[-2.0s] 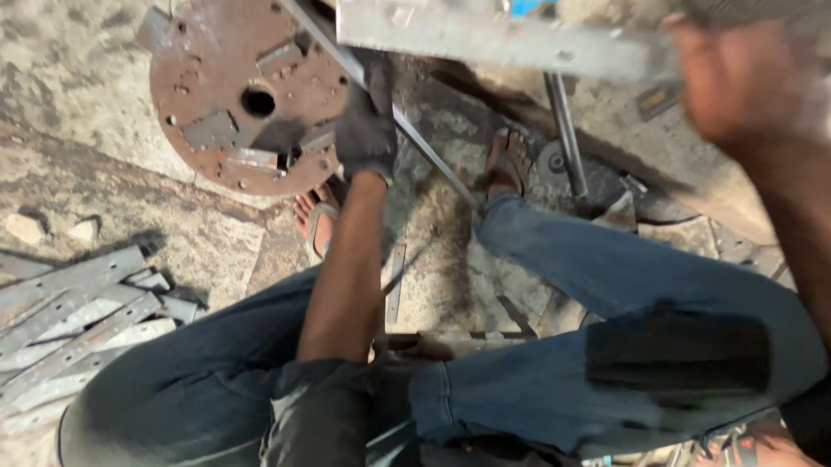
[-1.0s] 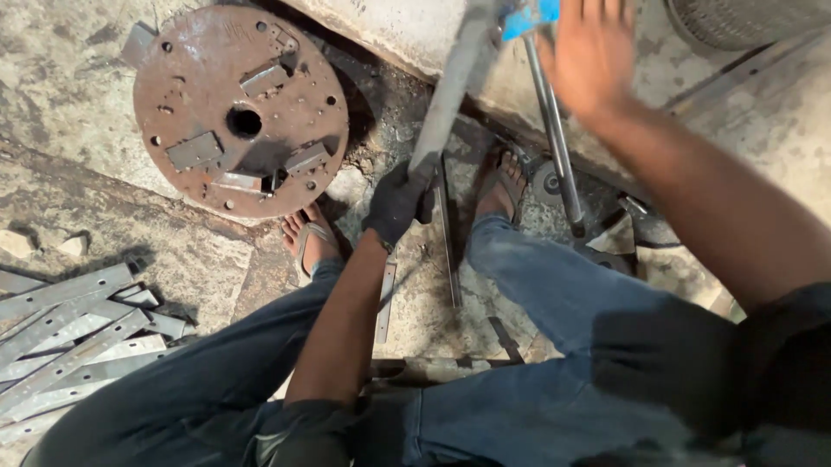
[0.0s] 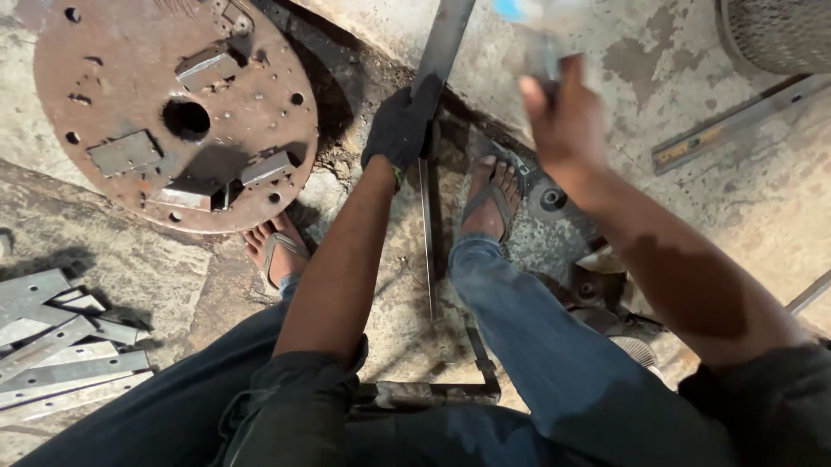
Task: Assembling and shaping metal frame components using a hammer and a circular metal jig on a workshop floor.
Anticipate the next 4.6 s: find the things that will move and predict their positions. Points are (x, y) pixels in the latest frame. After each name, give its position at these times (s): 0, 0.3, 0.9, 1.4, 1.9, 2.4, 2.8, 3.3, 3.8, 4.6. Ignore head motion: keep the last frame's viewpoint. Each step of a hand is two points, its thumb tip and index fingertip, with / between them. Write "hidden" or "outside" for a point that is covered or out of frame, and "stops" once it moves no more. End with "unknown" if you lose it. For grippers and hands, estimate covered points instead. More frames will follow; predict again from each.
flat steel strip with slotted holes: (441, 45) (438, 45) (426, 85) (424, 110) (424, 86) (424, 99) (463, 66) (435, 75) (429, 38) (448, 64)
narrow metal straightedge bar: (426, 214) (426, 214) (426, 214) (426, 214) (426, 214) (426, 214) (426, 214) (426, 214) (398, 201) (452, 71)
blue-headed hammer with steel handle: (552, 78) (591, 50) (513, 64) (526, 38) (561, 21) (583, 18) (593, 24) stops
left hand: (436, 82)/(432, 111) (425, 108)/(421, 133) (409, 163)/(414, 189) (408, 204)/(414, 228) (398, 215)/(404, 241) (396, 202)/(411, 234) (437, 160)/(479, 183) (410, 198)/(417, 210) (396, 213)/(381, 211) (448, 71)/(438, 65)
right hand: (538, 79)/(562, 65) (566, 52)/(563, 61) (501, 63)/(531, 59) (509, 54)/(534, 69) outside/(531, 12) outside/(579, 7) (511, 46)/(512, 35) (431, 135)/(419, 120) (452, 135)/(423, 151) (442, 159)/(449, 129)

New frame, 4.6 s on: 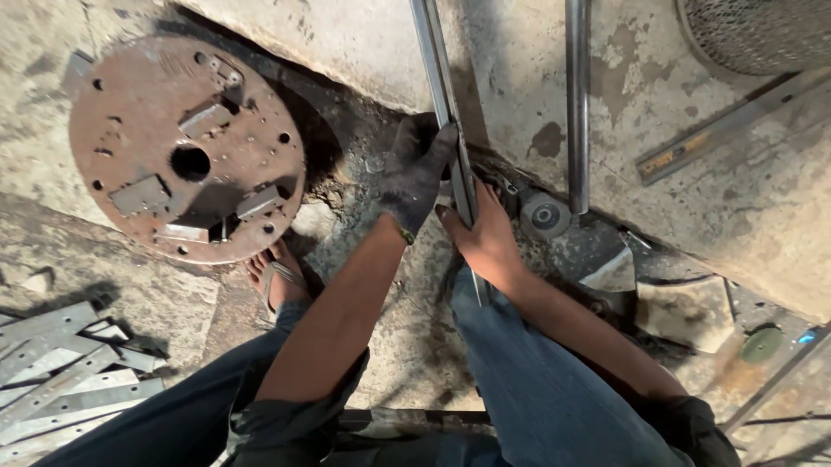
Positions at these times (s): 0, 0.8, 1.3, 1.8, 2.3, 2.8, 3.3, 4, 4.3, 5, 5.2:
flat steel strip with slotted holes: (452, 123) (454, 121) (439, 95) (447, 96) (424, 128) (343, 110) (363, 98) (424, 129) (428, 129) (437, 111) (440, 97)
narrow metal straightedge bar: (448, 136) (440, 120) (421, 95) (434, 93) (437, 127) (386, 111) (379, 94) (399, 163) (401, 199) (380, 204) (380, 204)
blue-headed hammer with steel handle: (578, 78) (578, 78) (578, 78) (578, 78) (578, 78) (578, 78) (578, 78) (578, 78) (578, 78) (581, 124) (562, 158)
left hand: (451, 131)/(444, 123) (480, 131)/(452, 125) (456, 100)/(435, 105) (455, 74)/(417, 63) (400, 94)/(384, 60) (335, 77)/(302, 76) (367, 84)/(330, 78) (384, 176)/(376, 177) (389, 206)/(390, 211) (434, 135)/(439, 148) (441, 121)/(433, 132)
right hand: (447, 206)/(455, 178) (469, 215)/(473, 175) (473, 221)/(482, 179) (468, 225)/(479, 196) (475, 219)/(489, 193) (483, 205)/(506, 172) (447, 232)/(458, 210) (432, 236)/(455, 216) (421, 208)/(449, 196) (570, 119)/(588, 109) (555, 178)/(564, 174)

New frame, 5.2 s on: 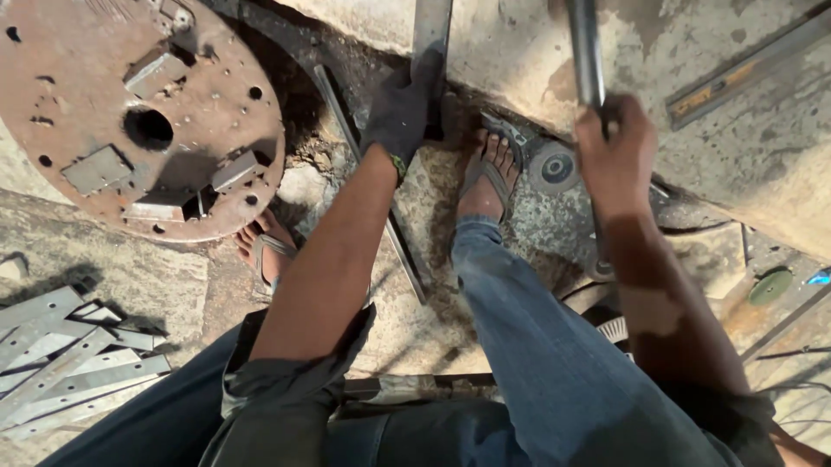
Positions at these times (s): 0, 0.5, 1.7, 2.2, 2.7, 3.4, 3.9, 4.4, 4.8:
flat steel strip with slotted holes: (432, 26) (440, 27) (436, 47) (426, 47) (433, 59) (456, 92) (453, 74) (396, 27) (436, 55)
narrow metal straightedge bar: (371, 185) (371, 185) (371, 185) (371, 185) (371, 185) (371, 185) (359, 176) (362, 161) (424, 78)
blue-headed hammer with steel handle: (593, 97) (597, 63) (547, 60) (534, 42) (619, 70) (606, 48) stops
left hand: (436, 59)/(427, 73) (436, 71)/(441, 101) (416, 165)/(419, 191) (406, 173)/(415, 191) (412, 190)/(421, 213) (440, 193)/(481, 248) (385, 184)/(361, 190) (381, 181)/(364, 169) (423, 67)/(419, 51)
right hand: (579, 119)/(589, 113) (571, 61)/(581, 62) (528, 69)/(542, 91) (503, 55)/(530, 68) (596, 82)/(622, 78) (475, 84)/(429, 79) (471, 105)/(453, 90) (443, 143)/(435, 102) (457, 134)/(456, 81)

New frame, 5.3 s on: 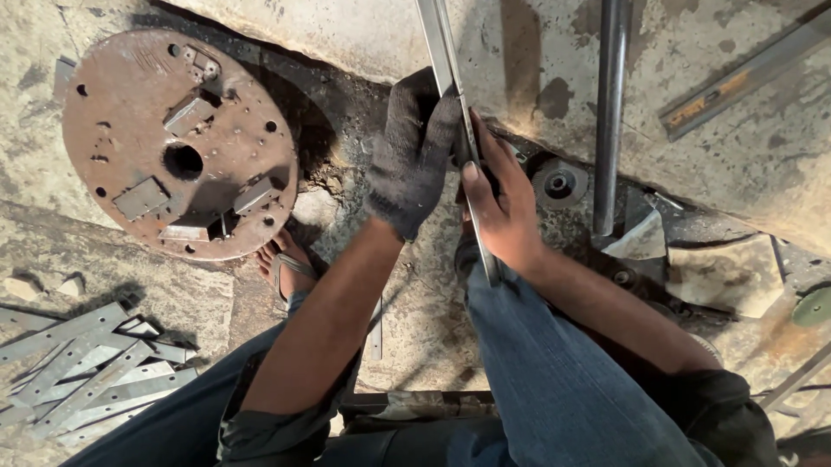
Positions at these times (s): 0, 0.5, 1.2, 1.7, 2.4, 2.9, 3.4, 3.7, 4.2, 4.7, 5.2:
flat steel strip with slotted holes: (462, 104) (483, 88) (477, 113) (482, 111) (483, 103) (484, 98) (460, 75) (455, 68) (474, 43) (478, 37) (449, 56)
narrow metal straightedge bar: (454, 117) (469, 94) (468, 119) (468, 117) (465, 109) (399, 130) (363, 190) stops
blue-headed hammer with steel handle: (612, 91) (612, 91) (612, 91) (612, 91) (612, 91) (612, 91) (612, 91) (608, 86) (600, 126) (551, 76) (538, 61)
left hand: (451, 105)/(441, 76) (472, 79)/(461, 51) (447, 65)/(440, 41) (454, 64)/(451, 41) (457, 73)/(456, 48) (409, 129)/(392, 113) (426, 177)/(422, 169) (454, 162)/(461, 172) (471, 104)/(469, 126) (462, 119)/(460, 148) (429, 154)/(431, 180)
right hand: (466, 168)/(473, 116) (485, 143)/(488, 91) (486, 144)/(482, 87) (484, 149)/(483, 93) (483, 165)/(489, 105) (469, 149)/(495, 91) (476, 116)/(504, 73) (589, 92)/(631, 76) (593, 142)/(592, 149) (553, 89)/(571, 92) (524, 82)/(555, 76)

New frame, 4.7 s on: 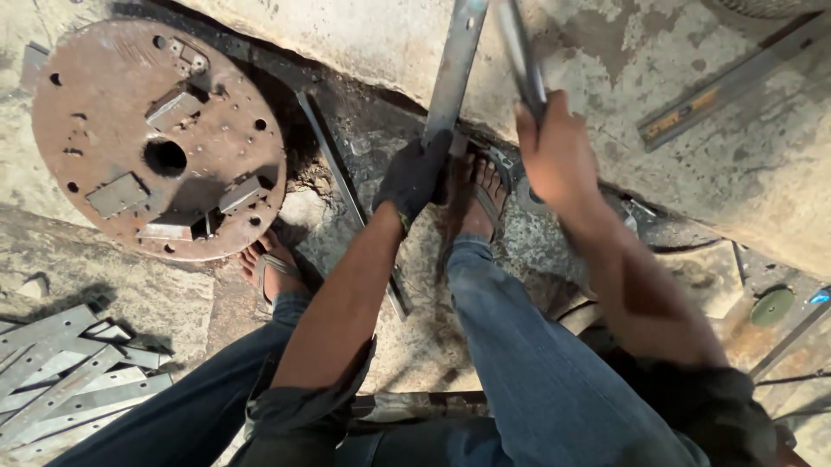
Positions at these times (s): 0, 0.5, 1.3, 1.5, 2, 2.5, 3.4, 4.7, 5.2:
flat steel strip with slotted holes: (458, 52) (430, 69) (428, 90) (428, 95) (442, 106) (468, 106) (451, 57) (470, 124) (469, 114)
narrow metal straightedge bar: (353, 208) (353, 208) (353, 208) (353, 208) (353, 208) (353, 208) (420, 105) (449, 133) (450, 120)
blue-headed hammer with steel handle: (532, 93) (521, 79) (544, 78) (559, 78) (572, 82) (562, 75) stops
left hand: (445, 132)/(444, 160) (413, 166)/(416, 192) (412, 205)/(415, 229) (411, 208)/(411, 234) (421, 206)/(460, 241) (410, 212)/(417, 243) (420, 137)/(415, 129) (451, 93)/(451, 94) (451, 94)/(452, 100)
right hand: (533, 103)/(550, 105) (505, 96)/(534, 91) (520, 92)/(540, 97) (538, 83)/(539, 99) (554, 86)/(589, 62) (461, 123)/(445, 128) (454, 140)/(451, 122) (482, 133)/(465, 138) (474, 135)/(456, 133)

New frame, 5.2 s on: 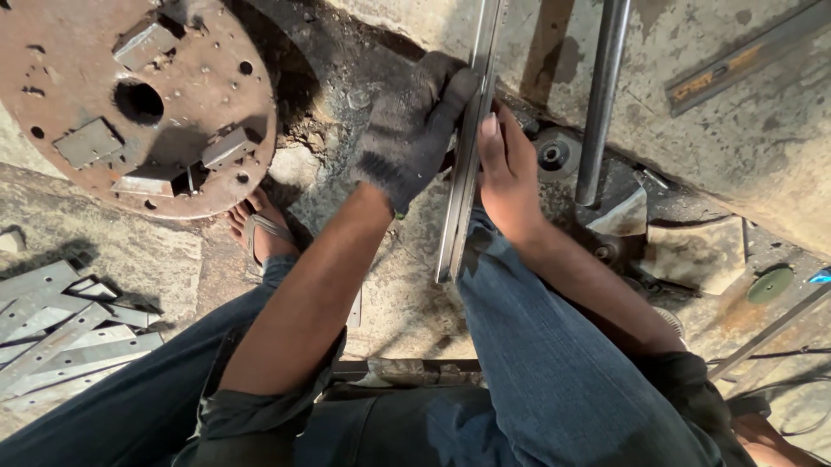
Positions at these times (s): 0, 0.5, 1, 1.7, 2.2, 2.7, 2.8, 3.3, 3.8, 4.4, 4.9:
flat steel strip with slotted holes: (486, 97) (483, 86) (486, 88) (472, 86) (465, 85) (469, 83) (468, 84) (466, 95) (465, 89) (467, 59) (471, 57)
narrow metal straightedge bar: (474, 106) (455, 96) (448, 100) (445, 95) (445, 92) (451, 89) (451, 90) (448, 102) (446, 95) (450, 63) (414, 47)
left hand: (473, 74)/(470, 81) (456, 70)/(461, 59) (451, 75)/(456, 51) (447, 86)/(447, 76) (450, 86)/(458, 77) (456, 76)/(446, 43) (453, 75)/(443, 44) (447, 81)/(443, 41) (448, 76)/(440, 40) (454, 68)/(453, 44) (444, 58)/(444, 50)
right hand: (490, 122)/(468, 117) (479, 125)/(467, 117) (485, 129)/(474, 111) (464, 122)/(467, 94) (464, 125)/(474, 79) (466, 134)/(473, 82) (465, 133)/(475, 86) (465, 132)/(474, 87) (467, 130)/(475, 81) (452, 126)/(477, 69) (470, 115)/(485, 67)

